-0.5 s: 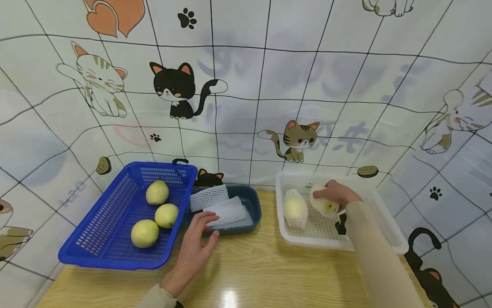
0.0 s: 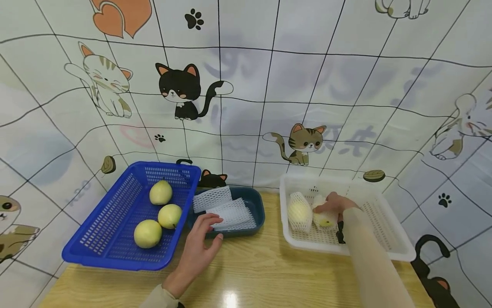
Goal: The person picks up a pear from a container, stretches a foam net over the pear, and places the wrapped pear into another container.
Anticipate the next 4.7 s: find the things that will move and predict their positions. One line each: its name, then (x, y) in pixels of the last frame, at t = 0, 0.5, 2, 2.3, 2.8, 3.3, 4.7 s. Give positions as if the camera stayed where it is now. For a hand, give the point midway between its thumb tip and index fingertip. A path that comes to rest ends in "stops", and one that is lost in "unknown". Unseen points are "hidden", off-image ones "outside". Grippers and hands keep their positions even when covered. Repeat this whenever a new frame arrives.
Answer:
yellow pear: (148, 234) (148, 234) (148, 234) (148, 234) (148, 235) hidden (195, 229)
left hand: (225, 228) (227, 229) (180, 213) (170, 215) (161, 225) unknown

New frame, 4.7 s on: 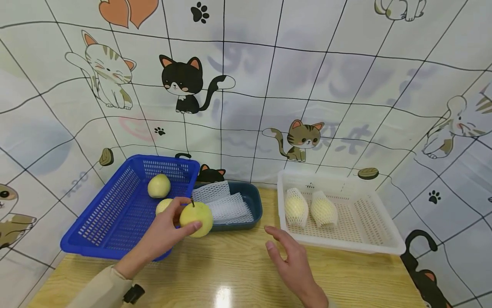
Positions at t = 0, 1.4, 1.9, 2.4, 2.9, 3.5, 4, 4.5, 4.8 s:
yellow pear: (196, 219) (241, 261) (241, 265) (246, 268) stops
left hand: (201, 213) (239, 256) (236, 261) (239, 264) (237, 264) (231, 230) (233, 210) (227, 212) (227, 203)
right hand: (270, 236) (248, 258) (249, 261) (249, 261) (250, 262) (264, 251) (269, 245) stops

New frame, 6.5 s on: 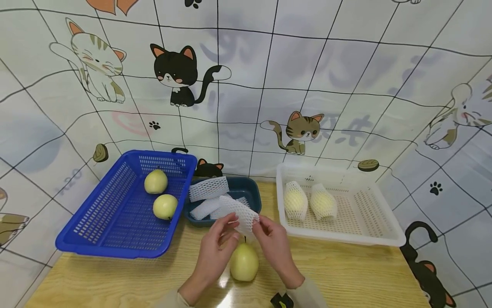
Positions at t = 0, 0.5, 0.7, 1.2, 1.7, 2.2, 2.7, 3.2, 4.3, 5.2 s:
white foam net sleeve: (241, 214) (243, 213) (246, 217) (250, 221) (249, 231) (243, 227) (242, 229) (239, 232) (244, 224) (246, 232)
left hand: (240, 224) (243, 221) (241, 219) (239, 219) (239, 215) (232, 209) (232, 232) (232, 234) (238, 239) (239, 243)
right hand: (254, 219) (252, 219) (256, 217) (266, 213) (265, 214) (261, 219) (259, 244) (250, 252) (259, 239) (257, 248)

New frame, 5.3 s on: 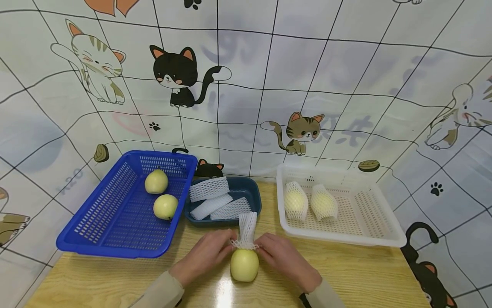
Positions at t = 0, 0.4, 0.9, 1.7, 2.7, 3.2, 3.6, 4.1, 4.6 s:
yellow pear: (244, 264) (244, 264) (246, 272) (244, 267) (243, 252) (243, 244) (239, 245) (238, 241) (244, 242)
left hand: (239, 245) (237, 255) (241, 272) (247, 265) (246, 254) (245, 247) (244, 248) (241, 245) (246, 248)
right hand: (258, 249) (260, 256) (260, 262) (253, 263) (253, 254) (256, 251) (256, 251) (257, 252) (258, 232)

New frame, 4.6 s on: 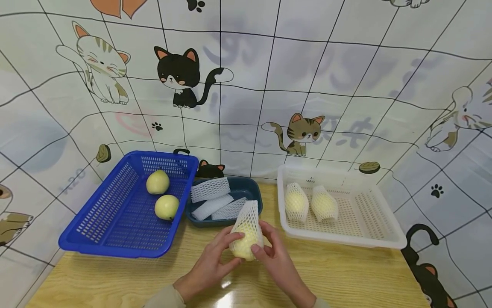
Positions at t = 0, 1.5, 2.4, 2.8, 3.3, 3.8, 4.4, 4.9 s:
yellow pear: (245, 242) (256, 233) (243, 233) (237, 231) (234, 228) (238, 230) (244, 234) (250, 231)
white foam net sleeve: (248, 228) (252, 227) (242, 225) (237, 224) (237, 226) (239, 227) (245, 232) (252, 231)
left hand: (246, 248) (248, 259) (231, 225) (233, 229) (233, 229) (237, 234) (245, 239) (240, 236)
right hand: (259, 233) (265, 226) (256, 231) (254, 235) (252, 245) (259, 234) (254, 222) (261, 221)

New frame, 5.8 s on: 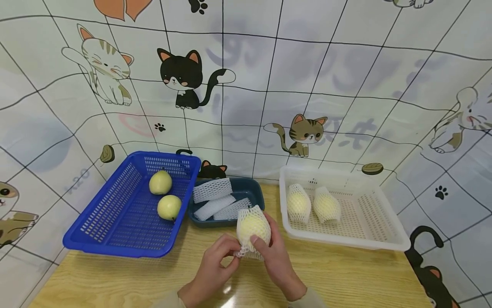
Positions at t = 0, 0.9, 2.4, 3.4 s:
yellow pear: (254, 229) (249, 231) (352, 186) (353, 204)
white foam net sleeve: (252, 231) (249, 231) (351, 185) (352, 203)
left hand: (244, 254) (241, 238) (225, 229) (223, 231)
right hand: (260, 223) (257, 220) (357, 180) (355, 200)

